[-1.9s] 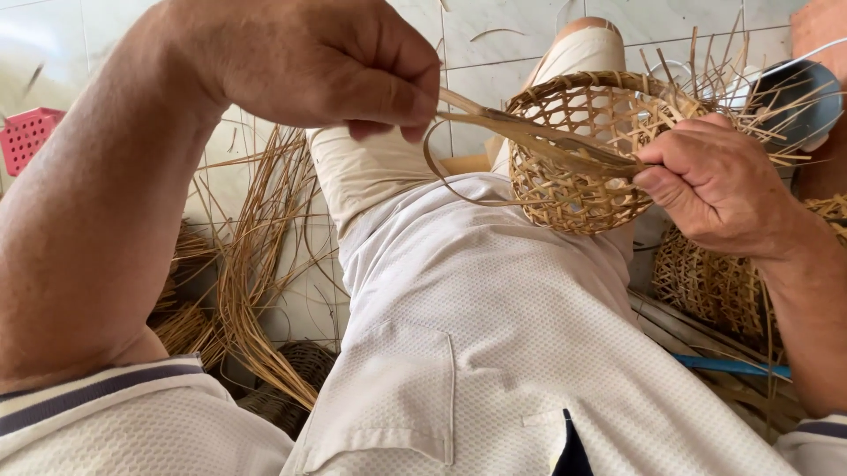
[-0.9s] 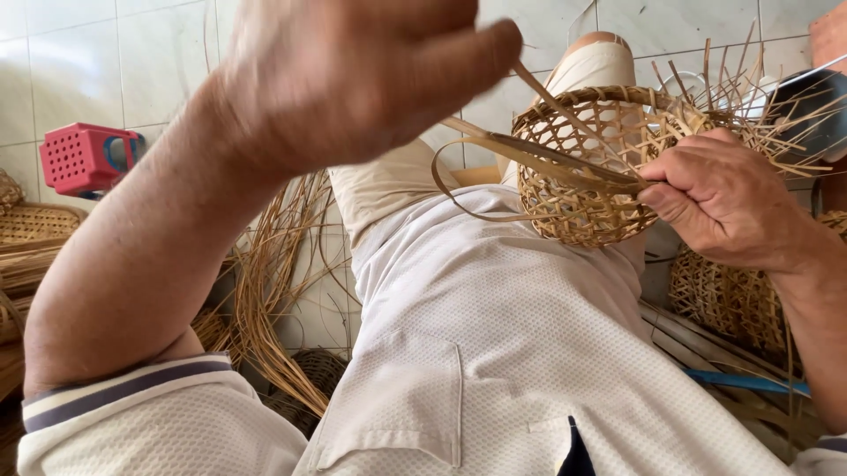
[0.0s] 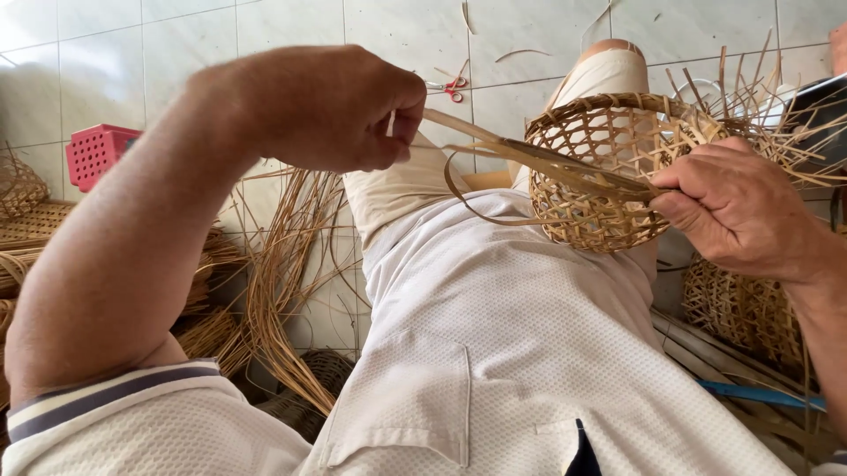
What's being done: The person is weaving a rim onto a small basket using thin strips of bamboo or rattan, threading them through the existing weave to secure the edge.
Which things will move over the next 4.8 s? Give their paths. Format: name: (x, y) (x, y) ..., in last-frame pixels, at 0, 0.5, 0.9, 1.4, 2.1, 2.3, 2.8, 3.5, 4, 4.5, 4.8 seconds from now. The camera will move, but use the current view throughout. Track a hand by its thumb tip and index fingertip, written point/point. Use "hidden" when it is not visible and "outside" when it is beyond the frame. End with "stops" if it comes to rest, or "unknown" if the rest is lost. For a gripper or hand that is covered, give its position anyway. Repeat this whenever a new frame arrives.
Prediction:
thin pale binding strip: (453, 123) (461, 110) (473, 126) (470, 115) (489, 125) (501, 128) (651, 103) (611, 140) (643, 110) (632, 106) (652, 110)
wide bamboo rim strips: (562, 167) (570, 154) (569, 156) (579, 151) (576, 156) (577, 157) (558, 155) (569, 168) (559, 148) (568, 142) (571, 152)
left hand: (391, 153)/(391, 138) (431, 120)/(435, 125) (460, 123)/(442, 123) (433, 114)/(406, 134) (468, 99)/(442, 105) (470, 84)/(440, 108) (547, 64)/(525, 64) (603, 146)/(613, 142) (632, 65)/(634, 88) (631, 74)/(626, 84) (664, 84)/(657, 103)
right hand: (657, 204)/(659, 207) (667, 194)/(676, 202) (663, 197)/(668, 202) (674, 189)/(683, 200) (669, 192)/(677, 197) (666, 194)/(671, 193) (656, 188)/(671, 196) (644, 190)/(647, 185) (651, 186)/(660, 189) (659, 181)/(668, 184) (650, 179)/(662, 185)

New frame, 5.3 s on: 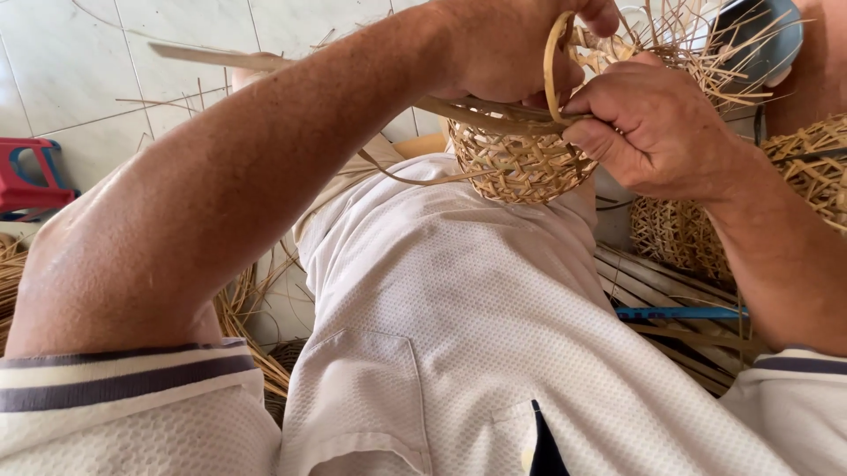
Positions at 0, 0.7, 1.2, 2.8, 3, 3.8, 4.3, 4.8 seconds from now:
small open-weave bamboo basket: (527, 139) (521, 139) (512, 138) (539, 111) (537, 118) (545, 112) (531, 138) (521, 139)
thin pale binding strip: (552, 53) (539, 75) (529, 85) outside (517, 103) (521, 86) (524, 73) (525, 70)
wide bamboo rim strips: (483, 118) (467, 128) (454, 140) (475, 66) (451, 109) (441, 122) (390, 167) (457, 127)
left hand: (584, 104)/(600, 35) (560, 127)/(592, 101) (549, 133)/(586, 126) (411, 4)/outside (380, 48)/outside unknown
right hand: (568, 134)/(579, 133) (550, 145)/(567, 134) (538, 157)/(538, 145) (559, 108)/(563, 117) (545, 148)/(552, 132) (548, 164)/(559, 152) (544, 149)/(557, 146) (540, 149)/(565, 131)

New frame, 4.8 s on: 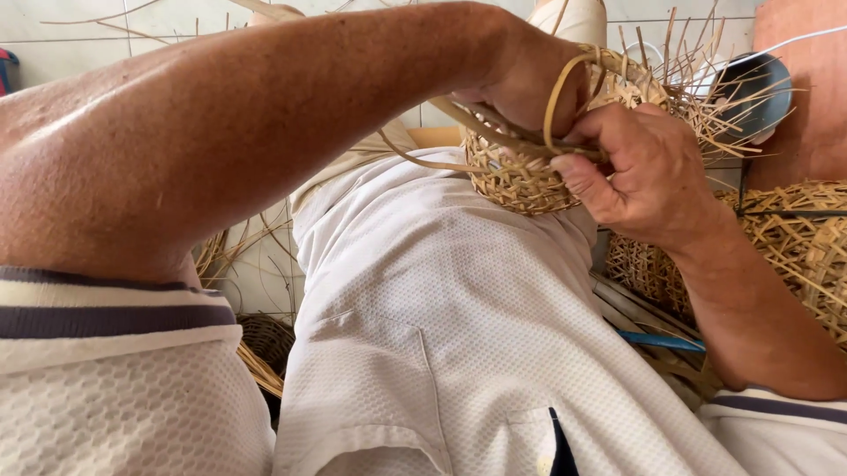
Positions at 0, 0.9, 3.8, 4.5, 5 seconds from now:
small open-weave bamboo basket: (540, 148) (554, 123) (681, 42) (589, 162) (574, 162)
thin pale binding strip: (560, 82) (598, 56) (308, 222) (481, 249) (501, 248)
wide bamboo rim strips: (479, 126) (535, 98) outside (566, 75) (552, 75)
left hand: (553, 148)/(539, 169) (539, 62)/(513, 67) (140, 231)/(124, 192) (604, 182)/(585, 118) (583, 145)/(571, 110)
right hand: (554, 161)/(581, 148) (582, 128)/(601, 133) outside/(793, 14) (650, 167)/(673, 161) (630, 156)/(653, 153)

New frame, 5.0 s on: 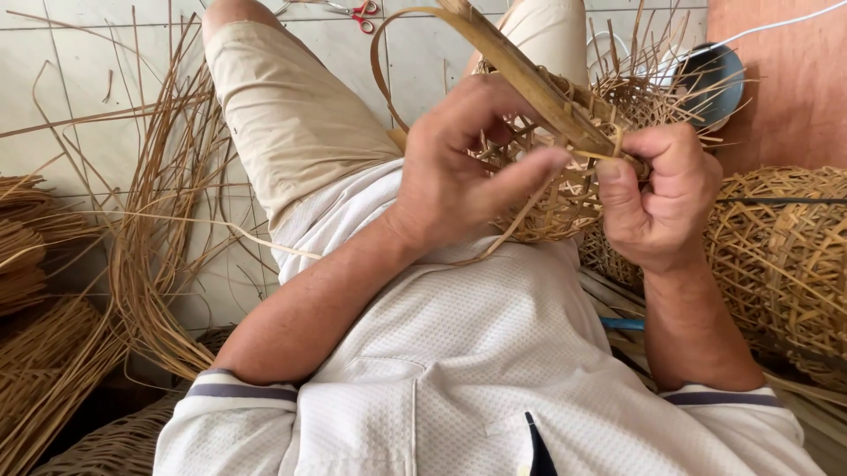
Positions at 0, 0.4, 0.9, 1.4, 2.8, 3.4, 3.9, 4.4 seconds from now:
small open-weave bamboo basket: (549, 165) (553, 166) (559, 187) (561, 191) (592, 138) (590, 146) stops
thin pale binding strip: (483, 254) (491, 245) (493, 245) (488, 244) (519, 220) (518, 223) (517, 221) (510, 225)
wide bamboo rim strips: (523, 79) (516, 75) (521, 86) (536, 82) (480, 190) (491, 186) (485, 192) (481, 196)
left hand: (559, 154)/(544, 121) (547, 188)/(602, 124) (571, 162)/(605, 152) (562, 159)/(600, 132) (588, 164)/(597, 153) (576, 173)/(602, 145) (565, 179)/(591, 159) (565, 175)/(590, 157)
right hand: (604, 159)/(625, 153) (607, 162)/(623, 158) (604, 164)/(621, 160) (604, 163)/(618, 157) (583, 207)/(601, 188) (591, 203)/(606, 189) (589, 206)/(601, 193) (584, 204)/(600, 189)

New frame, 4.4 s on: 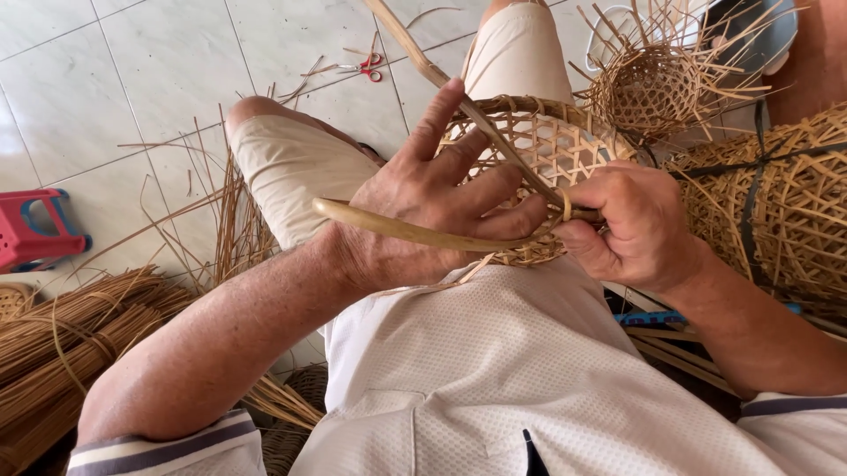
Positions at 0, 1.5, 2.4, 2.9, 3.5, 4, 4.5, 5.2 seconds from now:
small open-weave bamboo basket: (536, 172) (514, 191) (510, 210) (506, 208) (522, 158) (529, 160) (542, 160) (533, 156)
thin pale binding strip: (474, 270) (467, 277) (464, 272) (466, 269) (475, 244) (466, 261) (512, 251) (459, 264)
wide bamboo rim strips: (450, 241) (450, 190) (487, 137) (483, 131) (439, 237) (430, 244) (437, 253) (436, 242)
left hand: (522, 207)/(536, 189) (506, 217)/(515, 196) (483, 193)/(493, 179) (494, 204)/(493, 190) (477, 199)/(455, 191) (544, 229)/(510, 118) (522, 202)/(537, 82) (517, 197)/(505, 54)
right hand: (553, 229)/(570, 209) (551, 209)/(570, 194) (565, 186)/(586, 175) (555, 178)/(574, 170) (545, 234)/(559, 208) (544, 239)/(567, 213) (538, 236)/(561, 207) (537, 232)/(558, 203)

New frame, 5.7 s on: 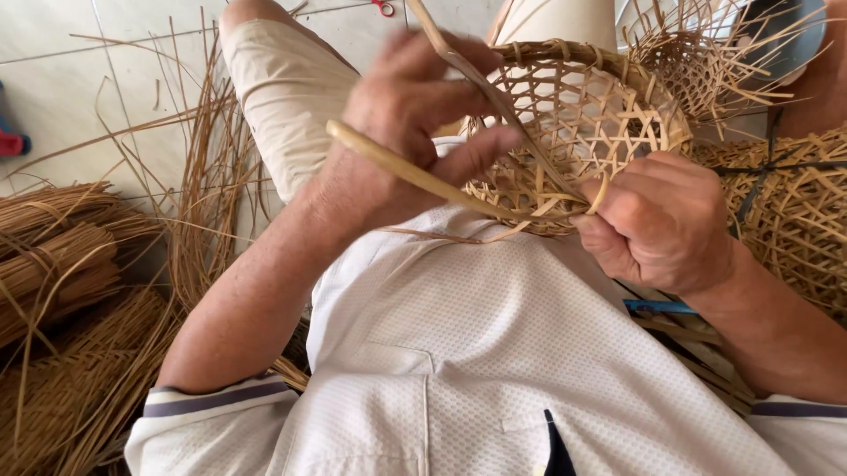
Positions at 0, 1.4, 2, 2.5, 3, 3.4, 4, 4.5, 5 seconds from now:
small open-weave bamboo basket: (576, 132) (584, 137) (576, 132) (584, 137) (658, 150) (622, 147) (403, 71) (316, 72) (329, 62)
thin pale binding strip: (483, 239) (522, 235) (448, 238) (512, 244) (503, 253) (500, 252) (386, 201) (340, 181) (332, 205)
wide bamboo rim strips: (457, 196) (474, 181) (455, 222) (472, 284) (479, 293) (476, 281) (323, 245) (290, 227) (293, 213)
left hand: (520, 141)/(498, 129) (538, 198)/(554, 155) (465, 435)/(499, 388) (504, 223)/(513, 187) (609, 110)/(595, 135) (582, 196)/(581, 170) (351, 155)/(379, 107) (313, 134)/(274, 116) (316, 127)/(291, 116)
right hand: (575, 209)/(593, 212) (590, 200)/(605, 186) (582, 226)/(591, 199) (568, 257)/(596, 236) (572, 271)/(601, 232) (574, 259)/(577, 211) (424, 177)/(430, 130) (359, 152)/(366, 118) (352, 153)/(372, 130)

